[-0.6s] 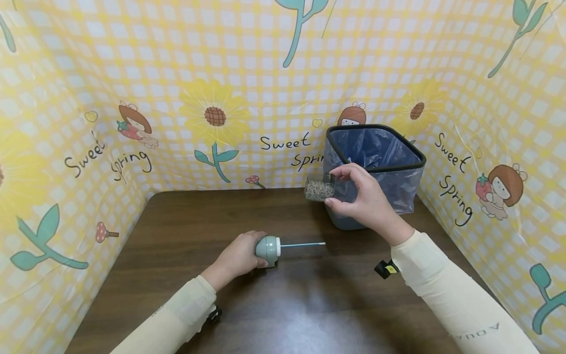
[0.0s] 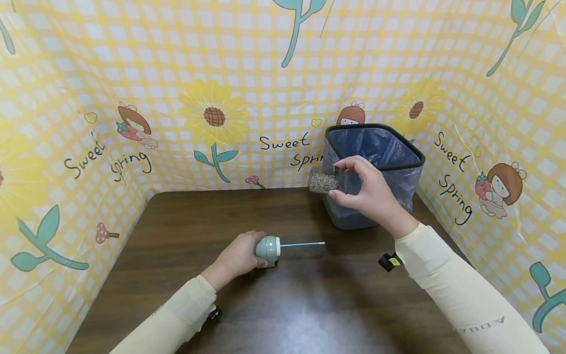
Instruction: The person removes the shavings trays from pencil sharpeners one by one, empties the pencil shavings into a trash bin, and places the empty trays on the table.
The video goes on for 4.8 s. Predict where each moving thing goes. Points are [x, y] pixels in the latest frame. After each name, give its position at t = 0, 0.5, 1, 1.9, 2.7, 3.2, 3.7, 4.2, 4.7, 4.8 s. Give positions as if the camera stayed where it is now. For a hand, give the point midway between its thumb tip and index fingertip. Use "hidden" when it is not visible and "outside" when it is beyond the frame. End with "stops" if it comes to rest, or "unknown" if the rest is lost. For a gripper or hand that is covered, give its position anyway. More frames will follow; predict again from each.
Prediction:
clear grey plastic shavings tray: [324, 180] [328, 173] [334, 166] [340, 158] [345, 153] [349, 150] [353, 147] [360, 144] stops
right hand: [323, 181] [327, 174] [333, 167] [340, 160] [344, 154] [347, 151] [352, 148] [358, 145] stops

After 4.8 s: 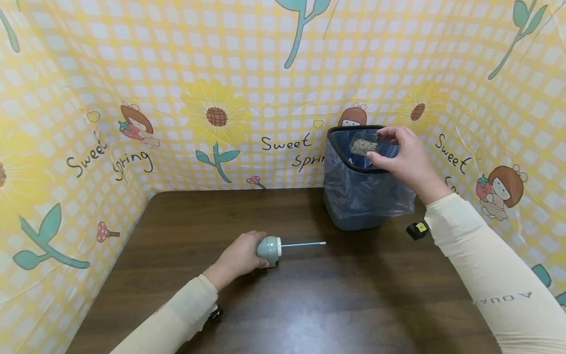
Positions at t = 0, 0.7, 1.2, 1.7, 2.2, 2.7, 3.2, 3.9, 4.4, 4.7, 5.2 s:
clear grey plastic shavings tray: [364, 145] [371, 143] [375, 143] [376, 144] stops

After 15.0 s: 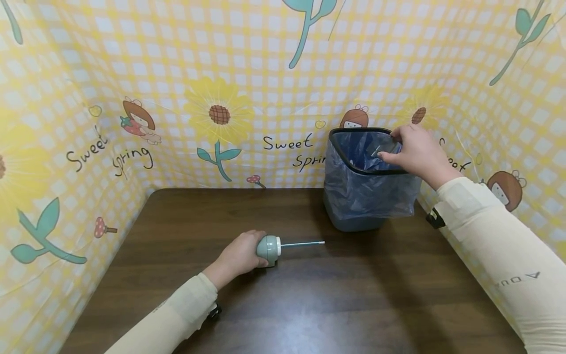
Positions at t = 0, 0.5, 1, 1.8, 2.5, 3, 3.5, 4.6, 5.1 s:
clear grey plastic shavings tray: [384, 147] [382, 144] [380, 142] [372, 140] [354, 145] [339, 152] [331, 160] [318, 183] [314, 190]
right hand: [374, 146] [374, 145] [376, 144] [369, 140] [353, 143] [337, 151] [331, 158] [317, 181] [313, 189]

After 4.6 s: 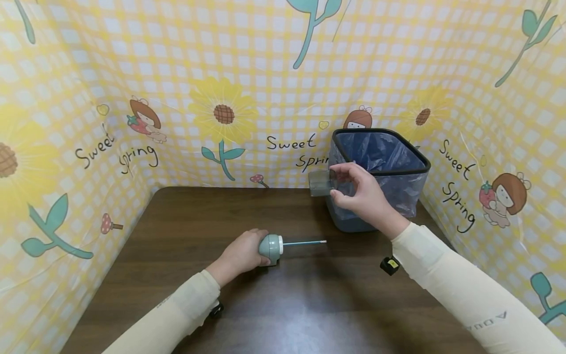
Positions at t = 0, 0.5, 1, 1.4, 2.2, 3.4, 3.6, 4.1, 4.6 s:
clear grey plastic shavings tray: [321, 183] [317, 190] [313, 196] [312, 200] [311, 210] [307, 222] [306, 223] [305, 231] [305, 235]
right hand: [320, 181] [315, 189] [312, 195] [311, 198] [309, 208] [306, 220] [305, 222] [303, 229] [305, 233]

